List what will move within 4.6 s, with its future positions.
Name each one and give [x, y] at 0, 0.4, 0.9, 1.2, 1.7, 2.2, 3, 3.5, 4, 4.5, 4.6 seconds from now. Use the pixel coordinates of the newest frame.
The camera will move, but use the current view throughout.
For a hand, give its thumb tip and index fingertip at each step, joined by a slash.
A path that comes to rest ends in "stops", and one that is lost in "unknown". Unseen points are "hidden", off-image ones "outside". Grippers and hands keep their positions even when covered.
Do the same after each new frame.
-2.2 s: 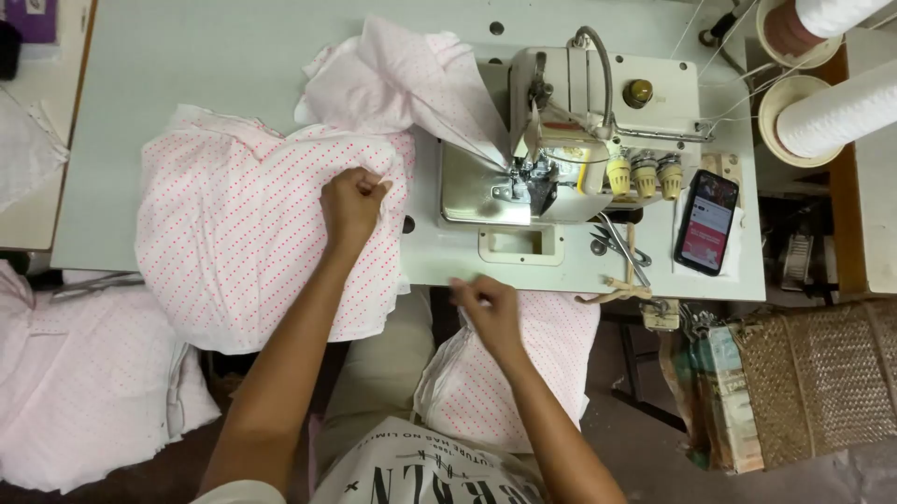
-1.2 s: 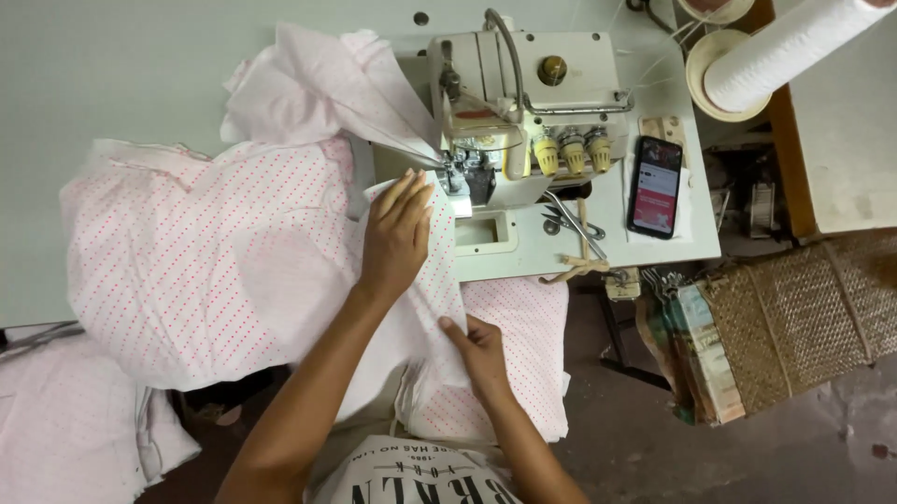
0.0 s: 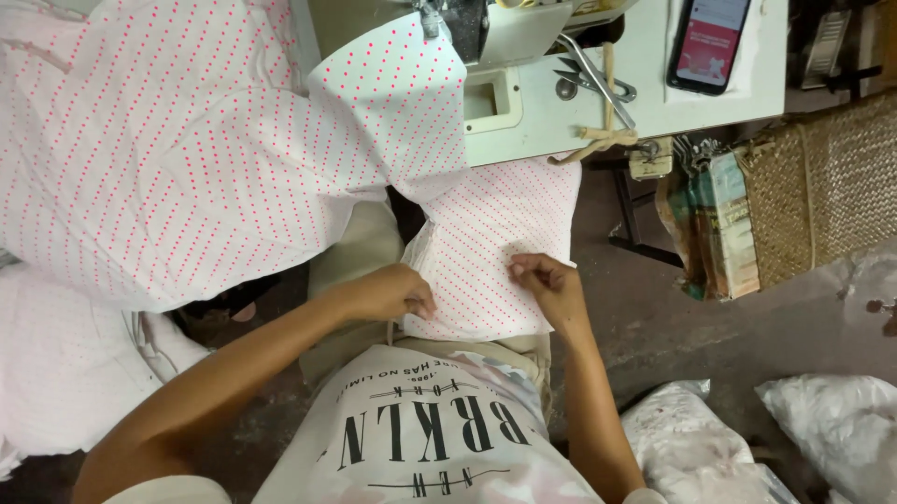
large pink-dotted fabric panel: [287, 161] [287, 161] [287, 161] [287, 161] [265, 194] [314, 272] [340, 248] [331, 269] [318, 171] [286, 192] [295, 192]
small pink-dotted fabric piece: [491, 249] [488, 248] [603, 243] [439, 364] [401, 169] [389, 245] [400, 231] [394, 265] [382, 193] [394, 149] [411, 151]
left hand: [429, 315]/[428, 317] [470, 229]/[464, 226] [462, 240]/[475, 223] [339, 300]/[350, 292] [437, 63]/[404, 31] [228, 234]/[279, 246] [235, 209]/[228, 196] [194, 214]/[214, 206] [384, 16]/[389, 26] [442, 83]/[438, 41] [450, 77]/[446, 40]
right hand: [515, 268]/[509, 261] [513, 292]/[518, 269] [661, 308]/[656, 287] [518, 446]/[525, 442] [454, 163]/[467, 159] [490, 283]/[486, 266] [560, 270]/[572, 264] [543, 304]/[559, 296] [476, 209]/[485, 183] [473, 124]/[470, 125] [486, 120]/[486, 117]

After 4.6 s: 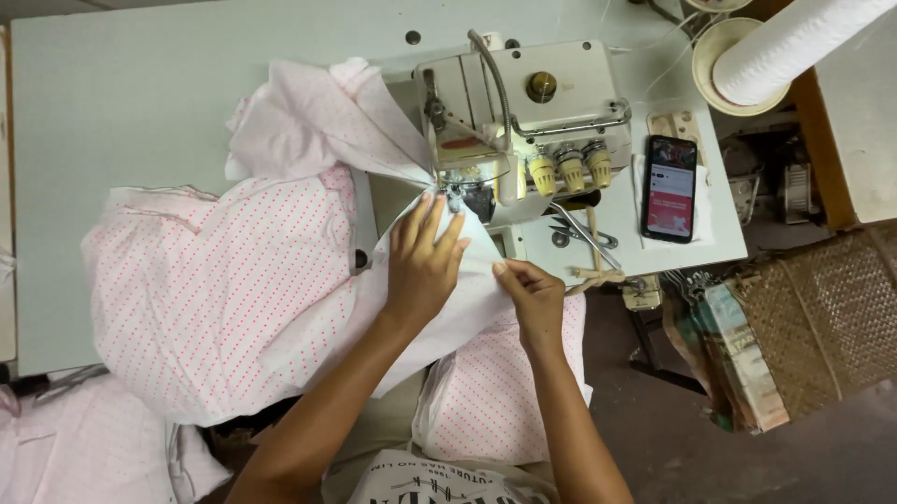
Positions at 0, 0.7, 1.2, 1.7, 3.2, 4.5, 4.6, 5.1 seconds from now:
large pink-dotted fabric panel: [343, 319] [352, 296] [324, 249] [326, 184] [333, 128] stops
small pink-dotted fabric piece: [435, 287] [393, 261] [377, 234] [364, 162] [348, 131] stops
large pink-dotted fabric panel: [210, 287] [210, 287] [210, 287] [210, 287] [211, 310] [318, 302] [324, 305] [325, 300]
left hand: [465, 236]/[462, 213] [297, 291]/[273, 258] [439, 220]/[419, 178] [396, 133]/[365, 91] [256, 248]/[256, 241] [431, 234]/[433, 206] [442, 236]/[441, 197] [442, 414]/[449, 419]
right hand: [493, 264]/[494, 261] [457, 268]/[458, 268] [466, 286]/[462, 293] [465, 231]/[471, 261] [284, 338]/[294, 287] [462, 340]/[458, 341] [469, 333]/[467, 336] [522, 353]/[516, 347]

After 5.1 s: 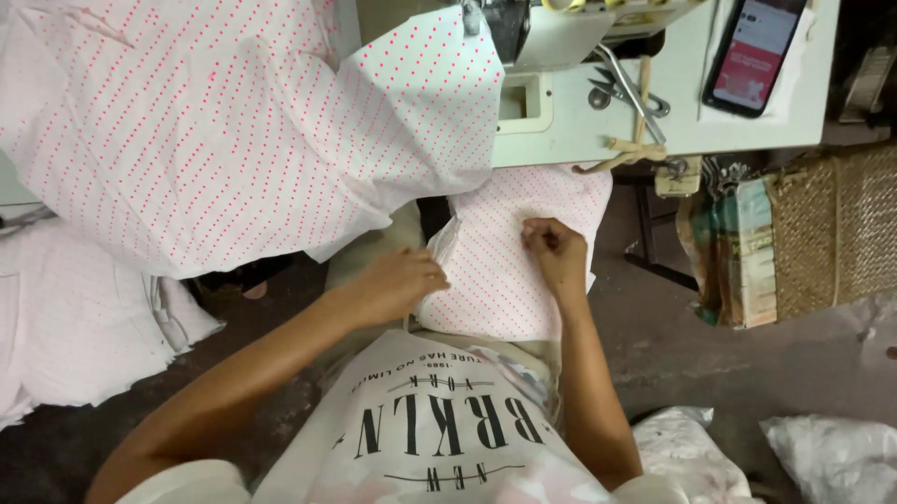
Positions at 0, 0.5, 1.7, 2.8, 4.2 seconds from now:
large pink-dotted fabric panel: [294, 147] [294, 147] [294, 147] [307, 161] [483, 287]
small pink-dotted fabric piece: [505, 255] [510, 249] [528, 471] [416, 189] [529, 312]
left hand: [434, 287]/[441, 292] [440, 309]/[434, 300] [399, 313]/[410, 300] [437, 79]/[431, 71] [363, 180]/[368, 167]
right hand: [528, 232]/[523, 225] [533, 264]/[528, 254] [535, 469]/[533, 456] [466, 203]/[460, 198] [716, 348]/[725, 345]

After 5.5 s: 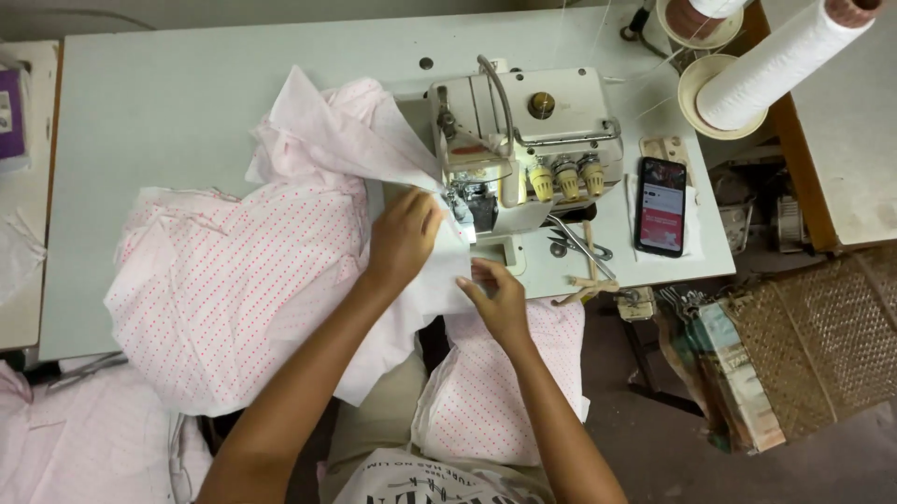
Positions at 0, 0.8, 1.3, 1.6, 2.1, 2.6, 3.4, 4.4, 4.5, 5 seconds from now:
large pink-dotted fabric panel: [350, 301] [365, 292] [355, 276] [345, 266] [361, 207] [341, 160] [314, 132] stops
small pink-dotted fabric piece: [413, 280] [423, 277] [400, 252] [388, 257] [396, 198] [375, 158] [348, 136] stops
large pink-dotted fabric panel: [217, 287] [217, 287] [217, 287] [217, 287] [217, 287] [217, 287] [237, 285] [335, 298] [352, 308] [334, 298]
left hand: [440, 208]/[430, 214] [428, 202]/[436, 191] [307, 250]/[291, 201] [445, 257]/[435, 216] [425, 162]/[412, 123] [362, 178]/[355, 183] [330, 223]/[325, 196] [417, 210]/[426, 216] [427, 207]/[438, 200] [441, 372]/[438, 378]
right hand: [454, 280]/[470, 262] [463, 291]/[464, 291] [459, 282]/[459, 286] [460, 316]/[460, 320] [462, 239]/[469, 263] [498, 281]/[506, 310] [488, 338]/[498, 368] [453, 331]/[450, 336] [464, 332]/[460, 333] [505, 358]/[500, 355]

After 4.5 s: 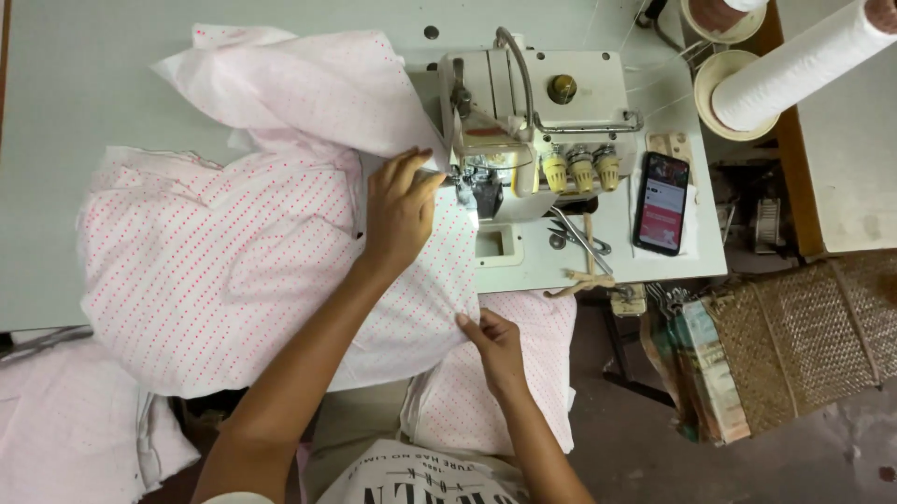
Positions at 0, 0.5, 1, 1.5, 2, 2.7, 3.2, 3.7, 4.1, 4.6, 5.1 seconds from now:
large pink-dotted fabric panel: [343, 287] [325, 275] [325, 275] [325, 275] [325, 275] [321, 286] [317, 297] [389, 367] [369, 299] [346, 272] [354, 272]
small pink-dotted fabric piece: [491, 378] [491, 378] [496, 365] [490, 365] [556, 390] [423, 289] [414, 302] [431, 400] [422, 305] [426, 258] [431, 257]
left hand: [431, 185]/[445, 178] [435, 357]/[431, 363] [425, 429]/[420, 422] [484, 340]/[477, 334] [450, 364]/[450, 364] [463, 207]/[447, 193] [446, 238]/[438, 237] [275, 322]/[274, 312] [412, 161]/[420, 156] [458, 223]/[459, 207] [441, 193]/[443, 179]
right hand: [460, 317]/[455, 317] [497, 344]/[492, 340] [528, 368]/[526, 360] [516, 396]/[522, 374] [601, 484]/[579, 479] [464, 304]/[468, 297] [458, 331]/[457, 325] [516, 386]/[526, 384] [492, 357]/[504, 353] [460, 261]/[457, 260] [468, 285]/[470, 282]

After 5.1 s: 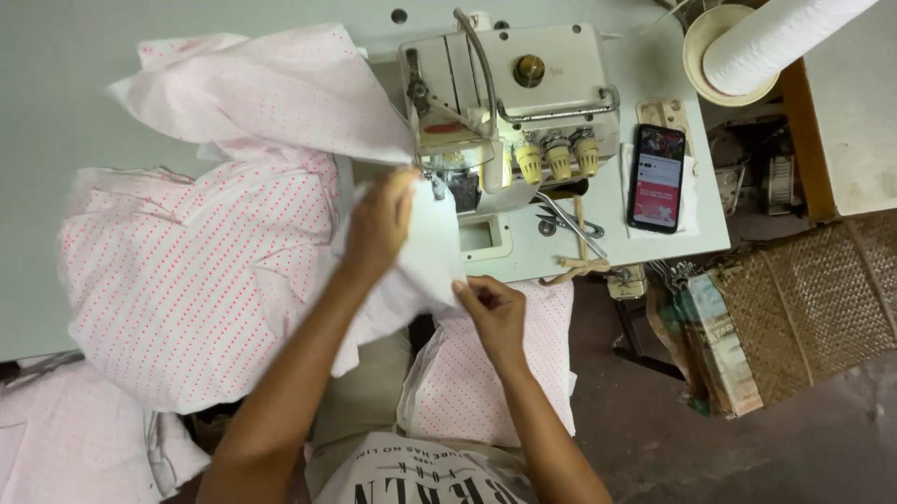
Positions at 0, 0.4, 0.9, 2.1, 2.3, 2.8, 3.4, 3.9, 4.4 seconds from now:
large pink-dotted fabric panel: [329, 280] [362, 263] [300, 238] [240, 120] [281, 74] [269, 84] [269, 84] [269, 84] hidden
small pink-dotted fabric piece: [406, 259] [390, 244] [353, 223] [277, 118] [315, 84] [305, 90] [305, 90] [305, 90] hidden
large pink-dotted fabric panel: [175, 280] [175, 280] [175, 280] [175, 280] [175, 280] [179, 289] [173, 332] [311, 291] [310, 287]
left hand: [413, 190]/[414, 175] [364, 292]/[336, 265] [418, 221]/[402, 175] [293, 108]/[289, 131] [305, 73]/[298, 60] [306, 177]/[312, 176] [113, 263]/[107, 271] [406, 209]/[405, 174] [424, 353]/[427, 351]
right hand: [449, 284]/[451, 280] [441, 246]/[442, 245] [446, 290]/[447, 301] [508, 286]/[505, 316] [489, 296]/[487, 327] [456, 302]/[457, 329] [257, 356]/[254, 369] [432, 322]/[429, 334] [512, 328]/[509, 322]

